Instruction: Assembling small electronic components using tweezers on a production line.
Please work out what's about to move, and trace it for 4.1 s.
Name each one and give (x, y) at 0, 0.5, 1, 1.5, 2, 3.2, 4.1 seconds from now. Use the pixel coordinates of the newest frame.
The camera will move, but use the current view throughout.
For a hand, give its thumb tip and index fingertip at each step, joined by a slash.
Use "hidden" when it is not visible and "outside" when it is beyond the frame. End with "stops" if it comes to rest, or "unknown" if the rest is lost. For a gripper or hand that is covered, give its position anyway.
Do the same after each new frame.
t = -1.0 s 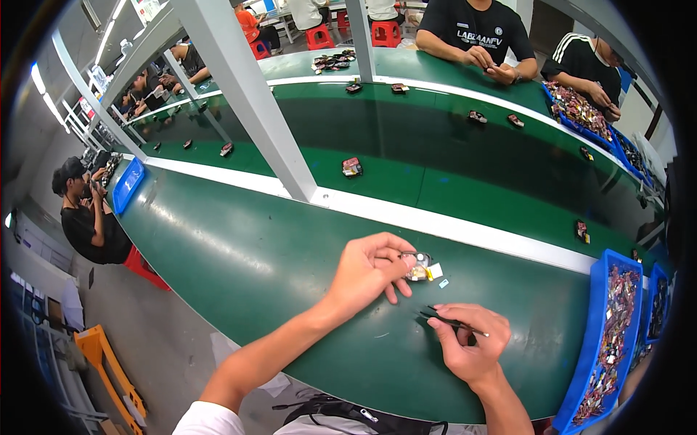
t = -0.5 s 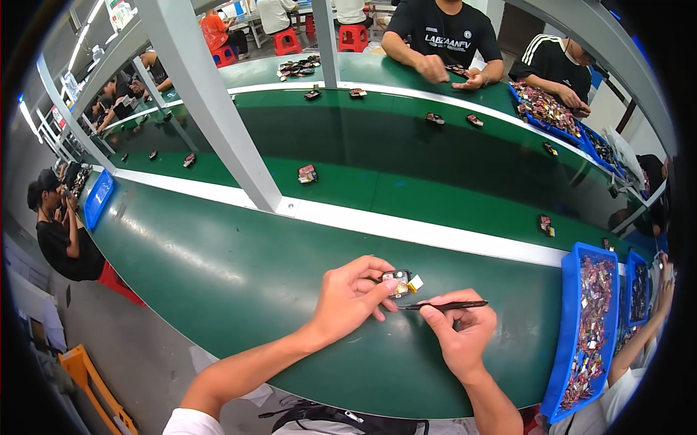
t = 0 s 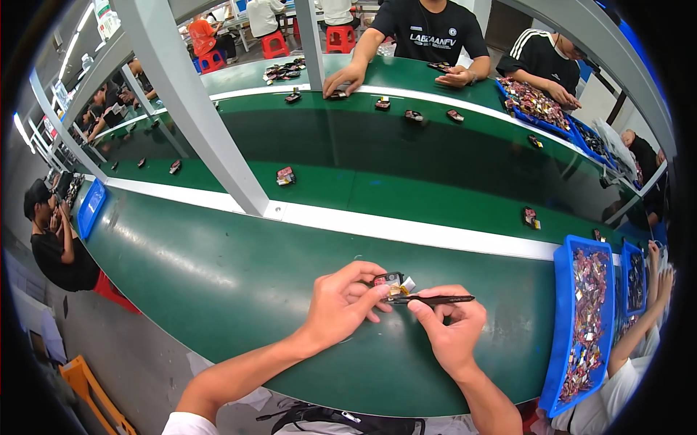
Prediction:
black tweezers: (433, 299) (435, 296) (435, 300) (434, 312) (434, 310) (409, 316) (403, 315)
small black electronic module with battery: (390, 286) (398, 289) (401, 296) (394, 297) (395, 297) (405, 301) (307, 135)
left hand: (383, 289)/(383, 272) (388, 294)/(389, 278) (389, 293)/(394, 287) (387, 293)/(395, 283) (387, 294)/(394, 284) (388, 295)/(392, 285) (332, 146)/(322, 129)
right hand: (415, 301)/(422, 295) (416, 299)/(421, 294) (415, 304)/(421, 296) (411, 309)/(417, 308) (410, 310)/(418, 306) (405, 320)/(402, 320) (393, 309)/(398, 307)

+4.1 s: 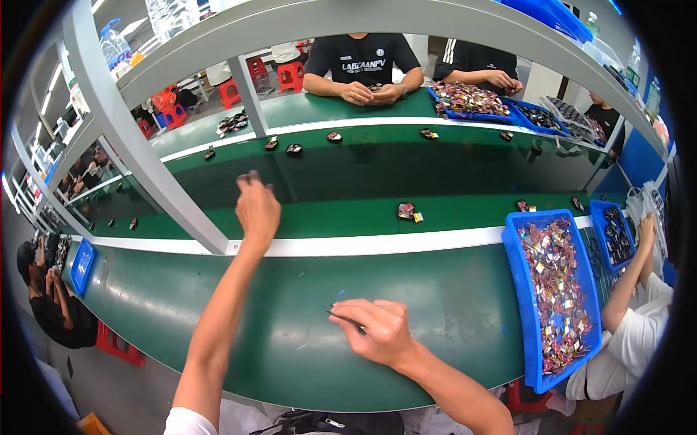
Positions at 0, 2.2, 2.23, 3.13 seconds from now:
black tweezers: (346, 320) (379, 300) stops
small black electronic module with battery: (246, 181) (198, 213) stops
small black electronic module with battery: (407, 212) (322, 296) stops
left hand: (272, 186)/(261, 173) (325, 296)/(332, 289) stops
right hand: (337, 316)/(338, 313) (361, 305)/(366, 299) stops

